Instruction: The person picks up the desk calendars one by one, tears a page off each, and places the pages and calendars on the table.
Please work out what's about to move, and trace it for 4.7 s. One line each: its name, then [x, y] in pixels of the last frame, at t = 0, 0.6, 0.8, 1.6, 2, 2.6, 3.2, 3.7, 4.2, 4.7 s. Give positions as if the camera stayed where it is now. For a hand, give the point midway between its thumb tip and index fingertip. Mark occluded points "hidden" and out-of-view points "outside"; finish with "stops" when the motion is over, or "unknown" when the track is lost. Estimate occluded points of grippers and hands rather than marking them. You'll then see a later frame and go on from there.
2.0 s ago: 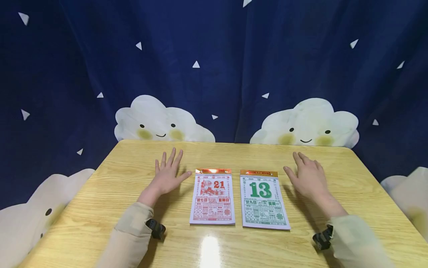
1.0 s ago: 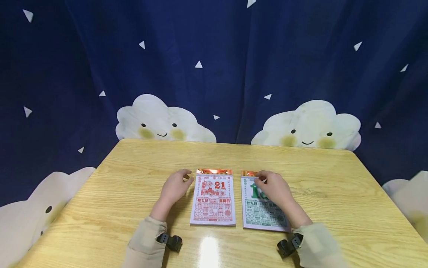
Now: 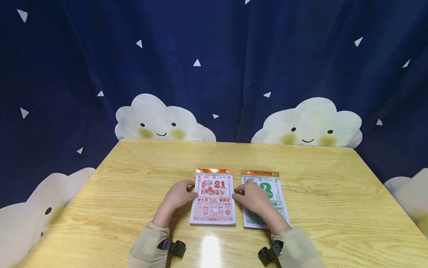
tear-off calendar pad (21/22): [213, 197] [214, 191] [215, 189] [222, 176] [226, 173] [231, 166] [231, 163] stops
red 21 calendar page: [213, 198] [214, 193] [215, 191] [222, 178] [226, 176] [231, 169] [231, 166] stops
left hand: [198, 188] [199, 181] [199, 179] [204, 169] [207, 165] [213, 159] [212, 154] stops
right hand: [235, 193] [236, 190] [235, 187] [243, 173] [248, 170] [254, 162] [254, 159] [253, 158] [227, 188] [226, 190]

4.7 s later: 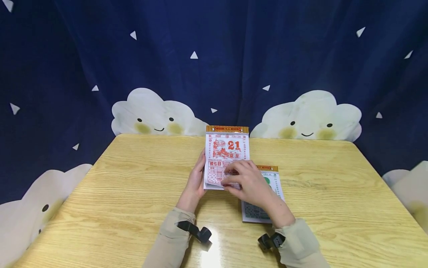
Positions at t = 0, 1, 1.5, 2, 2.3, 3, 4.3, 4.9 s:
red 21 calendar page: [227, 159] [227, 158] [229, 155] [233, 155] [234, 155] [238, 151] [248, 143] [251, 144]
right hand: [225, 186] [228, 180] [240, 162] [249, 162] [249, 160] [255, 148] [272, 141] [276, 140]

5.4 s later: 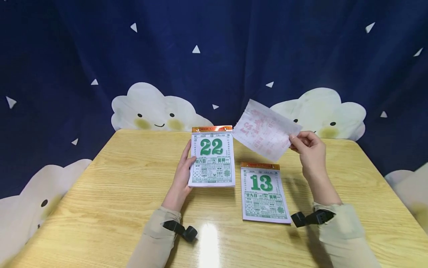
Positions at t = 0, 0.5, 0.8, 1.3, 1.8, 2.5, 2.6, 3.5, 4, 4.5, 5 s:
tear-off calendar pad (21/22): [212, 156] [200, 155] [195, 157] [191, 160] [187, 162] [185, 165] [185, 166] [182, 171] [178, 170] stops
red 21 calendar page: [265, 130] [269, 132] [264, 136] [252, 141] [243, 142] [224, 152] [223, 152] [221, 168] [218, 169] stops
left hand: [195, 148] [181, 148] [178, 148] [175, 150] [172, 151] [171, 153] [172, 153] [168, 164] [164, 166] [163, 165] [173, 158]
right hand: [293, 136] [296, 136] [291, 138] [275, 139] [259, 137] [235, 153] [234, 156] [220, 183] [214, 186] [214, 186] [229, 178]

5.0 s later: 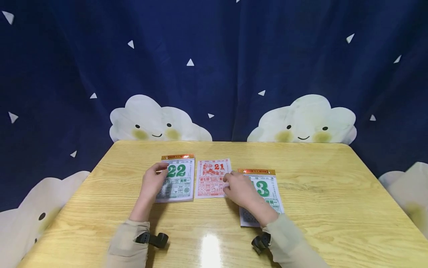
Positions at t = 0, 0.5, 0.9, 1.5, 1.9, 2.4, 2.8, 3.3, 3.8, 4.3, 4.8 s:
tear-off calendar pad (13/14): [260, 198] [260, 198] [260, 198] [260, 198] [260, 198] [260, 198] [257, 197] [256, 195] [257, 185] [252, 178] [241, 174]
green 13 calendar page: [261, 199] [261, 199] [261, 199] [261, 199] [261, 199] [260, 200] [257, 199] [255, 197] [257, 187] [252, 180] [241, 176]
left hand: [170, 166] [197, 173] [214, 178] [230, 189] [238, 197] [240, 196] [239, 194] [239, 194] [239, 186] [231, 175] [222, 168]
right hand: [226, 184] [248, 176] [265, 180] [279, 189] [278, 196] [281, 197] [278, 192] [277, 189] [277, 173] [272, 168] [262, 166]

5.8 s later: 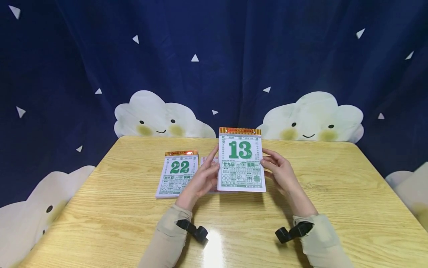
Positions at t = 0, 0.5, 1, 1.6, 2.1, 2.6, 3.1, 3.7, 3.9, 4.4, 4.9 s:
tear-off calendar pad (13/14): [241, 160] [239, 163] [239, 164] [240, 166] [239, 165] [240, 167] [240, 167] [240, 170] stops
green 13 calendar page: [241, 162] [239, 166] [239, 167] [240, 168] [239, 167] [240, 169] [240, 166] [241, 154] [248, 148] [256, 144] [260, 145]
left hand: [220, 154] [220, 159] [220, 160] [219, 161] [220, 162] [221, 164] [222, 165] [222, 166] stops
right hand: [262, 155] [261, 156] [261, 158] [257, 160] [237, 196] [238, 195] [238, 186] [254, 152] [265, 140] [272, 132] [276, 133]

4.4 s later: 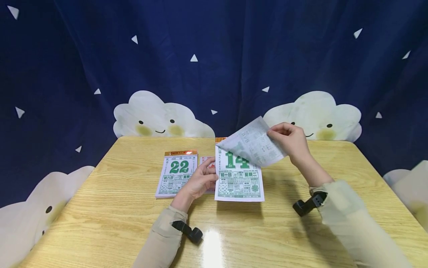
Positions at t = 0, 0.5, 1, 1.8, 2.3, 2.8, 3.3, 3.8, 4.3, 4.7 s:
tear-off calendar pad (13/14): [239, 170] [240, 171] [242, 176] [244, 176] [244, 177] [238, 170] [238, 168] [238, 168] stops
green 13 calendar page: [255, 144] [259, 145] [263, 146] [266, 146] [267, 148] [268, 140] [270, 141] [269, 141] [288, 128] [298, 135]
right hand: [271, 131] [275, 132] [274, 130] [278, 128] [277, 128] [288, 124] [291, 125] [292, 126] [315, 120] [324, 123]

